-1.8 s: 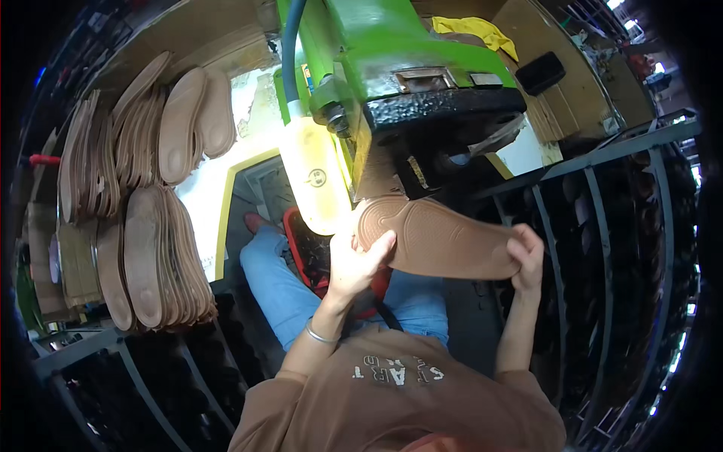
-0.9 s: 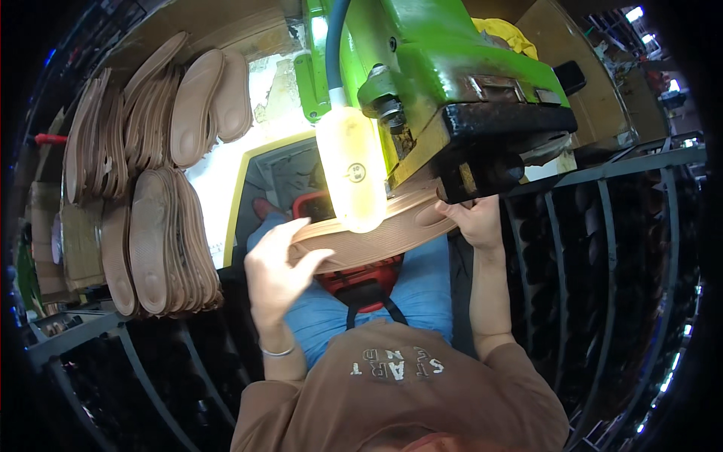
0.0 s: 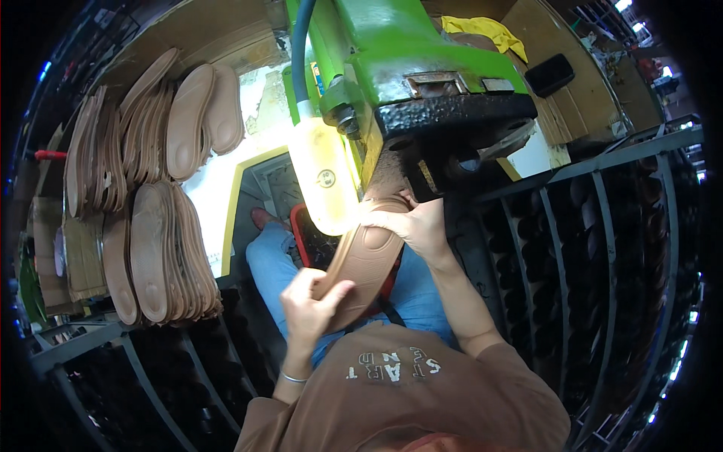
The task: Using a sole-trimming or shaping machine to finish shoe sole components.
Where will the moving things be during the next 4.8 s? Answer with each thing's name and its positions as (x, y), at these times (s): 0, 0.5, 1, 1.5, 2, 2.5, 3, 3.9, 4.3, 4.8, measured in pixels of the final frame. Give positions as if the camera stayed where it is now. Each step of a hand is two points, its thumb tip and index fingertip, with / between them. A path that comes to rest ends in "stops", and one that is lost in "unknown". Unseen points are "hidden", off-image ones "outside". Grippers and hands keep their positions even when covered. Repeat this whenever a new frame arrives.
brown shoe sole: (364, 262) (391, 274) (444, 252) (503, 207) (545, 128) (550, 131) (527, 159) stops
brown shoe sole: (188, 121) (188, 121) (188, 121) (188, 121) (214, 129) (332, 253) (395, 291) (427, 225) (326, 244) (359, 283)
left hand: (350, 284)/(327, 280) (394, 233)/(384, 216) (383, 235)/(364, 201) (336, 209)/(307, 186) (204, 175)/(184, 174) (259, 252)/(239, 228) (385, 239)/(380, 218) (366, 238)/(355, 217) (284, 274)/(273, 251) (377, 235)/(375, 218)
right hand: (365, 220)/(379, 179) (395, 307)/(394, 279) (496, 217)/(497, 210) (496, 211)/(501, 196) (526, 156)/(536, 145) (508, 148)/(523, 137) (458, 236)/(467, 204) (499, 213)/(500, 195) (433, 223)/(437, 200) (396, 215)/(401, 198)

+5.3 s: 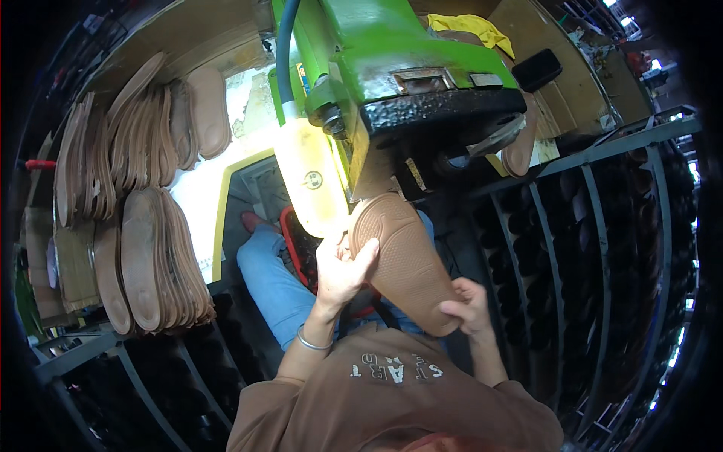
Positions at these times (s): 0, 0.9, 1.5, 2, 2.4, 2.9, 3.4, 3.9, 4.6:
brown shoe sole: (404, 263) (391, 253) (352, 272) (375, 266) (409, 257) (414, 223) (376, 225) (323, 238) (327, 252)
left hand: (377, 241)/(364, 212) (397, 238)/(389, 224) (357, 244)/(348, 240) (380, 219)/(373, 210) (375, 236)/(366, 208) (370, 230)/(366, 224) (341, 244)/(335, 223) (312, 252)/(289, 222) (306, 269)/(278, 258)
right hand: (442, 305)/(444, 291) (417, 243)/(421, 209) (410, 202)/(421, 195) (392, 246)/(409, 211) (463, 297)/(467, 278) (498, 197)/(498, 179) (469, 158)/(466, 137) (416, 202)/(421, 180) (370, 218)/(372, 194)

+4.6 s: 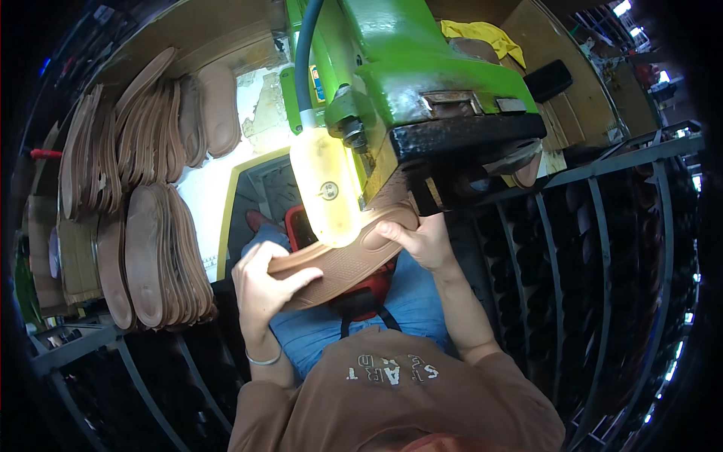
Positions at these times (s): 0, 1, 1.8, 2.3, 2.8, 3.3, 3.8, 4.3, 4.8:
brown shoe sole: (341, 263) (499, 271) (567, 154) (533, 171) stops
brown shoe sole: (219, 108) (219, 108) (227, 192) (384, 274) (399, 269) (439, 248) (388, 236) (321, 270) (368, 241)
left hand: (313, 272)/(285, 260) (269, 180)/(278, 179) (220, 217)/(206, 206) (358, 265)/(336, 210) (395, 223)/(388, 225) (383, 241)/(372, 220) (327, 253)/(316, 232) (266, 299)/(256, 283) (308, 252)/(296, 229)
right hand: (380, 225)/(382, 200) (488, 219)/(491, 205) (529, 171)/(542, 167) (420, 279)/(431, 240) (399, 321)/(395, 303) (502, 258)/(504, 243) (475, 177)/(475, 159) (403, 216)/(399, 194) (463, 186)/(466, 172)

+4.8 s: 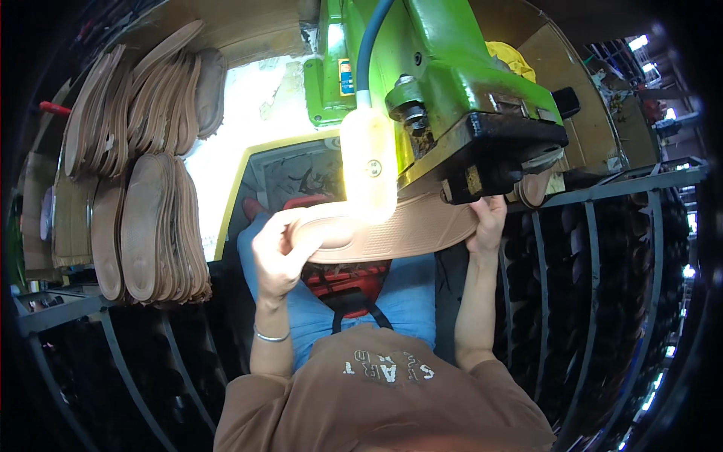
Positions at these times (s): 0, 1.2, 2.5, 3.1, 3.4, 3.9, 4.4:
brown shoe sole: (386, 229) (356, 241) (439, 258) (411, 230) (425, 238) (426, 235) (363, 224)
left hand: (319, 237)/(308, 213) (307, 270)/(267, 263) (395, 234)/(387, 213) (348, 246)/(335, 225) (405, 224)/(393, 211) (371, 228)/(357, 209) (266, 261)/(258, 252)
right hand: (472, 192)/(476, 180) (402, 215)/(402, 194) (463, 318)/(462, 304) (484, 206)/(484, 192) (458, 270)/(459, 251) (494, 247)/(493, 233) (415, 222)/(415, 192)

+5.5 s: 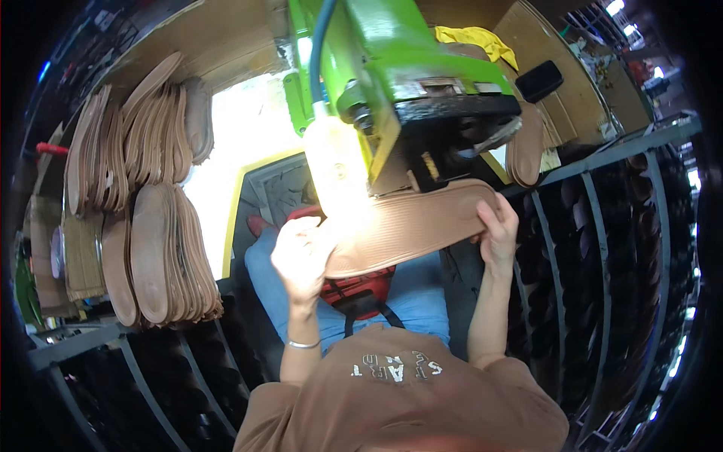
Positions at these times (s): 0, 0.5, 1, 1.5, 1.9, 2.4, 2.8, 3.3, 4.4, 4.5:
brown shoe sole: (409, 227) (453, 244) (529, 152) (527, 116) (517, 119) (503, 133) stops
darker brown shoe sole: (198, 121) (198, 121) (198, 121) (198, 121) (202, 110) (237, 229) (365, 261) (414, 256) (327, 254) (325, 256)
left hand: (330, 238)/(316, 224) (355, 317)/(347, 304) (240, 179)/(229, 164) (195, 136)/(185, 142) (220, 134)/(208, 134) (262, 238)/(232, 230) (341, 257)/(329, 223) (391, 225)/(389, 216) (270, 293)/(260, 274) (268, 297)/(259, 279)
right hand: (480, 203)/(478, 196) (383, 214)/(406, 201) (586, 198)/(588, 188) (495, 144)/(487, 142) (493, 142)/(482, 138) (426, 193)/(407, 197) (414, 272)/(413, 252) (437, 314)/(434, 289) (393, 215)/(394, 186) (387, 217)/(388, 189)

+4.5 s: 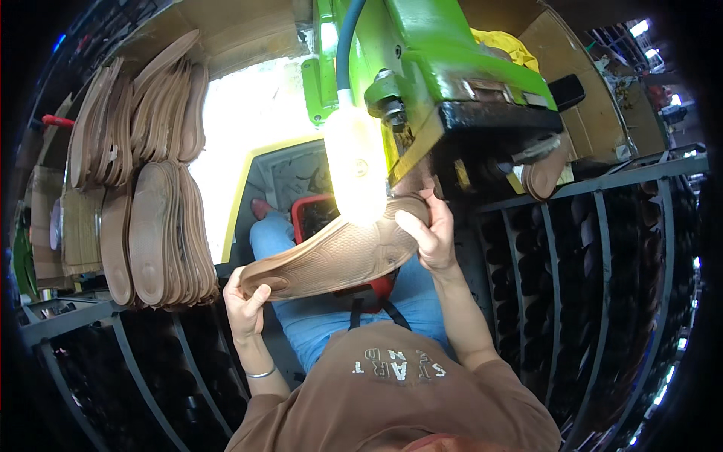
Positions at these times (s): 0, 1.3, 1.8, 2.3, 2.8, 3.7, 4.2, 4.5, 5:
darker brown shoe sole: (337, 254) (396, 263) (425, 263) (432, 238) (409, 232) (423, 232) (372, 241) (357, 255) (456, 237)
left hand: (269, 285)/(262, 266) (401, 214)/(392, 214) (390, 233)/(385, 208) (389, 232)/(381, 219) (345, 245)/(337, 225) (367, 256)/(358, 237) (294, 242)/(286, 227) (295, 290)/(282, 288) (358, 300)/(349, 297)
right hand: (401, 217)/(405, 188) (389, 276)/(395, 244) (467, 302)/(466, 292) (497, 238)/(491, 229) (481, 194)/(474, 188) (496, 196)/(488, 189) (449, 198)/(443, 196) (385, 220)/(395, 204) (495, 198)/(501, 189)

